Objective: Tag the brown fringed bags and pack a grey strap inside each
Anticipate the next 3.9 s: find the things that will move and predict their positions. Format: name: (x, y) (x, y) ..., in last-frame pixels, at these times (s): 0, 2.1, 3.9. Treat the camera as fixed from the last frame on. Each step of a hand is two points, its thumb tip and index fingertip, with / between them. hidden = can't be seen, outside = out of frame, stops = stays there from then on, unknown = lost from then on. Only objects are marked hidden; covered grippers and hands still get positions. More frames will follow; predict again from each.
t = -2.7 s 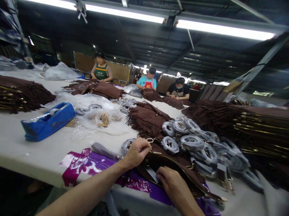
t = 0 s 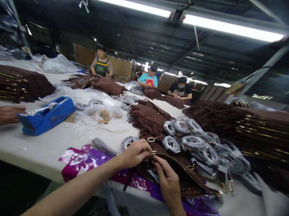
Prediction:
brown fringed bag: (174, 166) (169, 165) (167, 169)
left hand: (145, 150)/(149, 152) (158, 175)/(158, 173) outside
right hand: (157, 163)/(154, 156) (171, 160)/(169, 155) outside

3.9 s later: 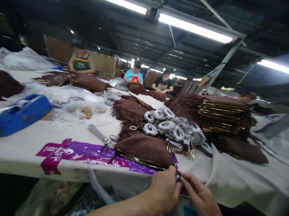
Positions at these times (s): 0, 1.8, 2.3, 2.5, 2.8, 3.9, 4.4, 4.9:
brown fringed bag: (144, 149) (142, 147) (141, 152) (142, 151) (144, 151) (128, 141) (136, 146) (136, 146)
brown paper hang tag: hidden hidden hidden hidden hidden hidden (82, 117) (114, 130)
left hand: (178, 185)/(176, 180) (127, 159)/(124, 158) (121, 155)/(119, 156) (123, 158)/(121, 162) (127, 166)/(125, 168) (112, 160)/(107, 158) (78, 120)/(80, 121) (106, 129)/(105, 131)

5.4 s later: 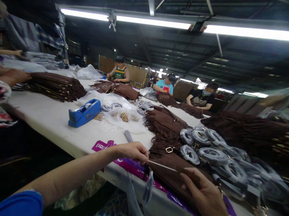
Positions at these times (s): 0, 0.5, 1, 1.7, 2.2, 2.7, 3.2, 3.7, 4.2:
brown paper hang tag: (186, 175) (183, 175) (154, 163) (157, 187) (157, 186) (157, 186) (157, 184) (157, 184) (154, 180)
left hand: (148, 163)/(146, 164) (146, 164)/(149, 163) (153, 160)/(156, 155) (145, 158)/(145, 160) (145, 164)/(147, 163) (139, 155)/(148, 161) (142, 159)/(141, 157) (141, 156)/(141, 155) (142, 150)/(144, 152)
right hand: (182, 175)/(181, 173) (180, 176)/(178, 177) (156, 155)/(155, 147) (156, 155)/(155, 160) (156, 156)/(156, 162) (156, 157)/(156, 163) (152, 156)/(152, 163) (150, 157)/(151, 162) (148, 156)/(148, 161)

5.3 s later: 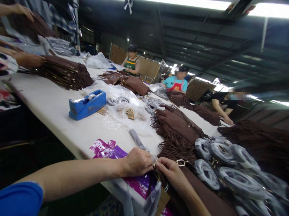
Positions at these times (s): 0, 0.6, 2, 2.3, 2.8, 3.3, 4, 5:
brown fringed bag: (194, 192) (194, 192) (194, 192) (194, 192) (194, 192) (194, 192) (194, 192) (212, 206)
brown paper hang tag: (163, 200) (167, 192) (158, 184) (156, 185) (158, 186) (159, 184) (160, 165) hidden
left hand: (153, 168)/(148, 165) (148, 151)/(146, 153) (148, 156)/(152, 157) (146, 157)/(150, 159) (147, 157)/(150, 158) (148, 160)/(148, 157) (147, 156)/(148, 153) (135, 130)/(139, 126)
right hand: (155, 163)/(159, 171) (159, 164)/(158, 164) (152, 155)/(153, 164) (153, 157)/(154, 165) (152, 157)/(152, 164) (152, 157)/(153, 163) (159, 167)/(156, 172) (176, 202)/(174, 181)

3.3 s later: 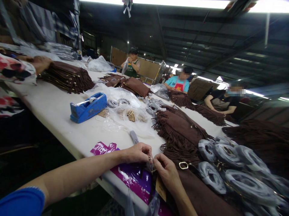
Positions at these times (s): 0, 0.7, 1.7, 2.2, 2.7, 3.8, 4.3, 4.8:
brown fringed bag: (194, 192) (194, 192) (211, 208) (170, 118) (143, 57) hidden hidden hidden
brown paper hang tag: (161, 188) (162, 168) hidden hidden hidden hidden hidden hidden
brown fringed bag: (177, 128) (177, 128) (177, 128) (177, 128) (177, 128) (181, 128) (187, 152) (185, 185)
left hand: (149, 162)/(150, 160) (148, 158)/(150, 155) (136, 132)/(140, 128) (141, 142)/(144, 144) (139, 146)/(141, 149) (164, 119)/(161, 117) (206, 185)/(208, 177) outside
right hand: (154, 159)/(155, 166) (161, 170)/(158, 175) (179, 207)/(177, 185) unknown

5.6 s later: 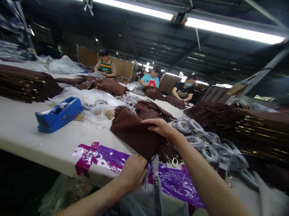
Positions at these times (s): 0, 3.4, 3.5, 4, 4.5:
brown fringed bag: (138, 133) (142, 143) stops
brown paper hang tag: hidden (110, 117) (111, 109) (157, 136) (192, 151)
left hand: (146, 172)/(144, 170) (106, 113)/(108, 115) (106, 108)/(108, 110) (149, 131)/(149, 133) (169, 163)/(166, 166)

